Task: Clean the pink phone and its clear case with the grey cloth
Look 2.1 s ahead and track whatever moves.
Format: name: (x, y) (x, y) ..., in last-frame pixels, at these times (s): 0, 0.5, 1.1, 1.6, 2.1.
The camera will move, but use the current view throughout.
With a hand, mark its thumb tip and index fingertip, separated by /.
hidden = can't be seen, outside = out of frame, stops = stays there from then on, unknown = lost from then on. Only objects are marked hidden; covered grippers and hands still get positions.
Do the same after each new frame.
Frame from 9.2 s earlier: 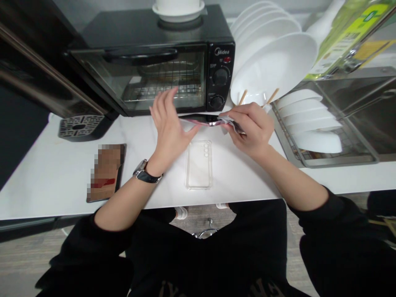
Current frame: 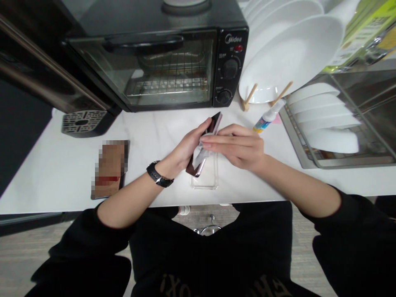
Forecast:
pink phone: (204, 145) (205, 149) (206, 153) (201, 156) (206, 129)
grey cloth: (203, 150) (199, 152) (209, 140) (224, 125) (225, 128)
right hand: (216, 150)/(203, 145) (215, 150)/(199, 147) (223, 137)/(213, 131) (229, 131)/(221, 121) (238, 127)/(225, 120)

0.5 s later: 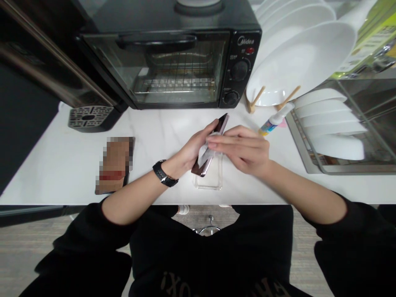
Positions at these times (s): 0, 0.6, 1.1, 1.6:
pink phone: (211, 149) (212, 153) (209, 156) (215, 129)
grey cloth: (207, 152) (218, 140) (234, 126) (235, 129)
right hand: (222, 151)/(209, 146) (231, 138)/(224, 131) (237, 132)/(232, 122) (247, 129)/(235, 121)

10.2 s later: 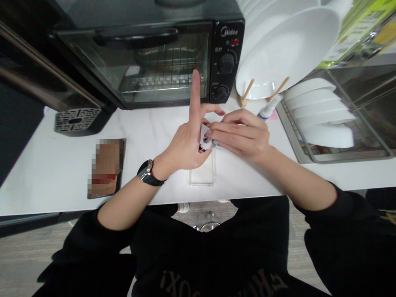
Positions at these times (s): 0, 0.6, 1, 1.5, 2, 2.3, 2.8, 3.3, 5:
pink phone: (203, 139) (203, 128) (203, 115) (206, 139) (204, 138) (195, 127) (205, 139) (185, 121) (201, 133)
grey cloth: (209, 139) (209, 130) (219, 107) (213, 123) (189, 122) (185, 149) (197, 102) (185, 135) (187, 130)
left hand: (223, 142)/(198, 70) (221, 138)/(213, 74) (189, 96)/(210, 100) (190, 111)/(221, 118) (197, 114)/(217, 109) (175, 108)/(204, 106) (192, 111)/(217, 110) (165, 101)/(195, 98) (184, 110)/(206, 108)
right hand: (213, 141)/(204, 139) (216, 136)/(209, 126) (233, 123)/(229, 106) (219, 125)/(211, 115) (205, 142)/(189, 127) (202, 163)/(188, 156) (207, 142)/(197, 111) (202, 159)/(189, 143) (197, 170)/(183, 136)

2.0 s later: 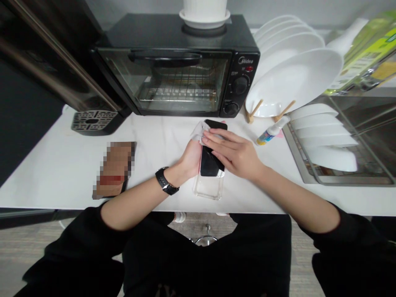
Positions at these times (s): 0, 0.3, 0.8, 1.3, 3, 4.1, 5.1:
pink phone: (213, 149) (205, 138) (214, 150) (196, 132) (210, 144) (206, 140) (210, 144)
grey cloth: (202, 134) (195, 158) (211, 117) (197, 145) (199, 141) (196, 147) (200, 142)
left hand: (208, 126)/(227, 123) (189, 119)/(215, 119) (204, 124)/(227, 124) (180, 112)/(208, 112) (197, 121)/(217, 121) (194, 119)/(215, 118) (200, 123)/(218, 119)
right hand: (215, 153)/(202, 139) (210, 174)/(197, 165) (217, 154)/(211, 124) (211, 170)/(200, 152) (206, 180)/(195, 146) (205, 184)/(191, 153) (208, 181)/(195, 150)

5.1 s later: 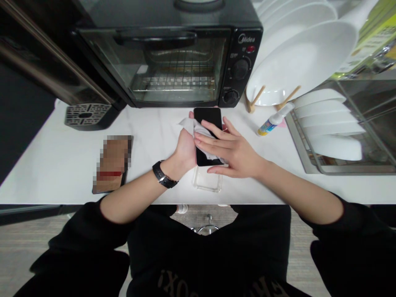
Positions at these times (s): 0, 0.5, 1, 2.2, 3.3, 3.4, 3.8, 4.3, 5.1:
pink phone: (209, 136) (204, 129) hidden hidden hidden (206, 133) (197, 123) (209, 138) (214, 134)
grey cloth: (198, 134) (206, 123) (204, 138) (198, 130) (200, 130) (193, 134) (204, 121) (196, 127) (268, 165)
left hand: (198, 114)/(216, 109) (187, 103)/(216, 99) unknown
right hand: (207, 174)/(192, 142) (221, 147)/(206, 130) (210, 162)/(196, 136) (206, 169)/(194, 139) (207, 170)/(195, 137) (207, 174)/(192, 147) (214, 153)/(200, 135) (203, 161)/(190, 139) (254, 178)/(254, 163)

